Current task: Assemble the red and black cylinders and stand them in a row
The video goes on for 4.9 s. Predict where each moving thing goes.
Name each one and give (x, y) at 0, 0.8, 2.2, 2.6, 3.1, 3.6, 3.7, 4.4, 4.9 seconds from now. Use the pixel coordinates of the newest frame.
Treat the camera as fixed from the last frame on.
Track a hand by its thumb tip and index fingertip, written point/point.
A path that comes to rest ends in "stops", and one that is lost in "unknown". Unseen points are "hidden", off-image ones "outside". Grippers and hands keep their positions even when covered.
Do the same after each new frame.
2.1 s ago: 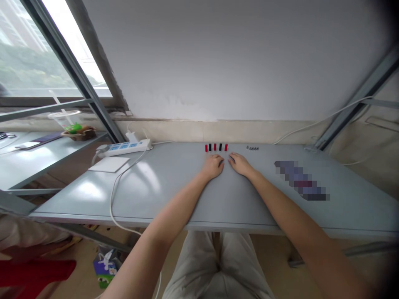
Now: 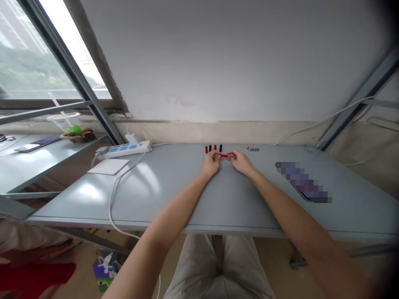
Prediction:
small red cylinder: (224, 156) (222, 156) (236, 148) (234, 147) stops
left hand: (219, 156)/(222, 155) (216, 154)/(218, 153) (225, 163)/(227, 164) (225, 164)/(227, 165) (225, 164)/(228, 165) (225, 164)/(227, 165) (225, 164)/(227, 165) (225, 163)/(227, 165) (223, 162)/(222, 147)
right hand: (230, 156)/(226, 155) (228, 158)/(226, 157) (234, 152)/(235, 152) (233, 150)/(233, 152) (231, 150)/(232, 151) (234, 152)/(233, 151) (236, 152)/(237, 148) (264, 158)/(270, 150) (236, 154)/(234, 155)

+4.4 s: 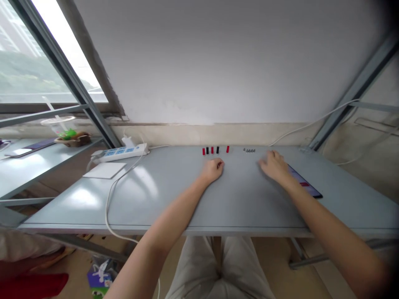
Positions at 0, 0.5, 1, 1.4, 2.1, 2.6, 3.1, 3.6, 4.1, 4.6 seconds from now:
small black cylinder: (218, 149) (218, 149) (216, 153) (216, 156) (221, 156) (221, 156) (217, 156) (219, 158) stops
left hand: (222, 165)/(224, 166) (220, 163)/(219, 148) (218, 151)/(221, 149) (211, 156)/(213, 154) (217, 157)/(218, 155) (217, 156)/(218, 154) (212, 156)/(214, 154) (215, 158)/(217, 155) (221, 161)/(223, 159) (222, 161)/(223, 157)
right hand: (260, 159)/(266, 151) (233, 155)/(231, 157) (232, 157)/(229, 159) (226, 156)/(224, 154) (225, 152)/(223, 156) (225, 153)/(223, 154) (224, 159)/(221, 157) (224, 160)/(223, 159) (223, 163)/(221, 163) (224, 163)/(223, 163)

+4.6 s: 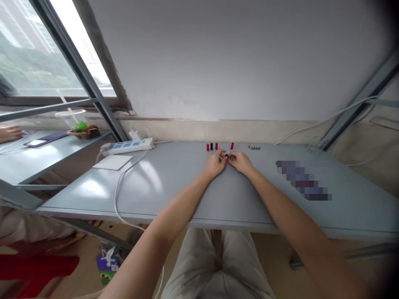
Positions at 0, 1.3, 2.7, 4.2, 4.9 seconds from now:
small black cylinder: (226, 155) (232, 147) stops
small red cylinder: (216, 146) (216, 146) (216, 146) hidden (220, 155)
left hand: (226, 158)/(227, 153) (227, 162)/(229, 163) (221, 158)/(218, 143) unknown
right hand: (227, 159)/(227, 160) (232, 151)/(232, 152) stops

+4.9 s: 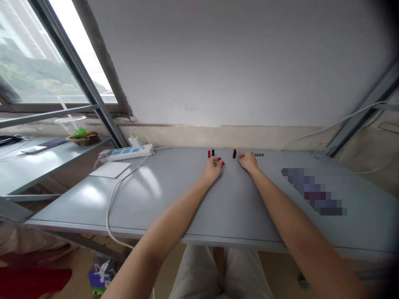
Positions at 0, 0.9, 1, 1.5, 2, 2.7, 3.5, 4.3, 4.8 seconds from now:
small red cylinder: (222, 162) (222, 163) (222, 162) (222, 158) (218, 158) (222, 162) (227, 163) (233, 156) (234, 157)
left hand: (221, 160)/(221, 162) (221, 160)/(220, 162) (221, 160)/(220, 162) (219, 156)/(220, 158) (215, 155)/(217, 159) (221, 161)/(221, 161) (229, 165)/(229, 164) (234, 160)/(232, 160) (221, 166)/(217, 153)
right hand: (237, 159)/(238, 159) (238, 161)/(239, 160) (239, 162)/(241, 161) (225, 154)/(225, 163) (222, 159)/(222, 159) (238, 163)/(237, 162) stops

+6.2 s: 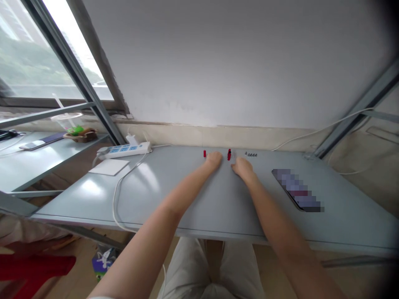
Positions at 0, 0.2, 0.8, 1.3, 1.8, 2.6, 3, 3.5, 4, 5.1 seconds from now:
small black cylinder: (212, 156) (213, 157) (218, 159) (217, 159) (216, 161) (217, 161) (214, 159) (227, 159) stops
left hand: (219, 160)/(221, 160) (223, 160)/(224, 160) (213, 159)/(215, 156) (211, 160)/(214, 158) (211, 159)/(212, 160) (218, 159)/(216, 161) (218, 161)/(216, 163) (227, 163)/(227, 163) (230, 164)/(230, 163) (206, 157)/(208, 152)

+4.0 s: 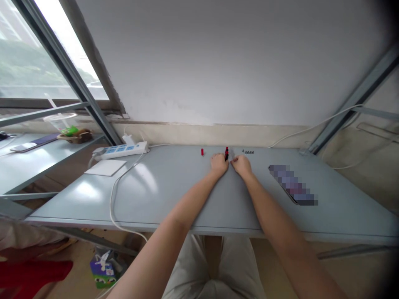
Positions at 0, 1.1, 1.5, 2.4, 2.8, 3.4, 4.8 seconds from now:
small red cylinder: (203, 152) (207, 158) (209, 159) (211, 157) (212, 158) (221, 164) hidden
left hand: (227, 161)/(227, 161) (203, 155)/(206, 151) (205, 157)/(208, 159) (209, 157)/(212, 156) (212, 159)/(213, 157) (222, 164)/(221, 165) (226, 164)/(228, 156)
right hand: (231, 162)/(232, 162) (231, 161)/(232, 162) (227, 161)/(229, 164) (217, 157)/(217, 157) (220, 161)/(219, 160) (236, 164)/(236, 164) (231, 165)/(234, 164)

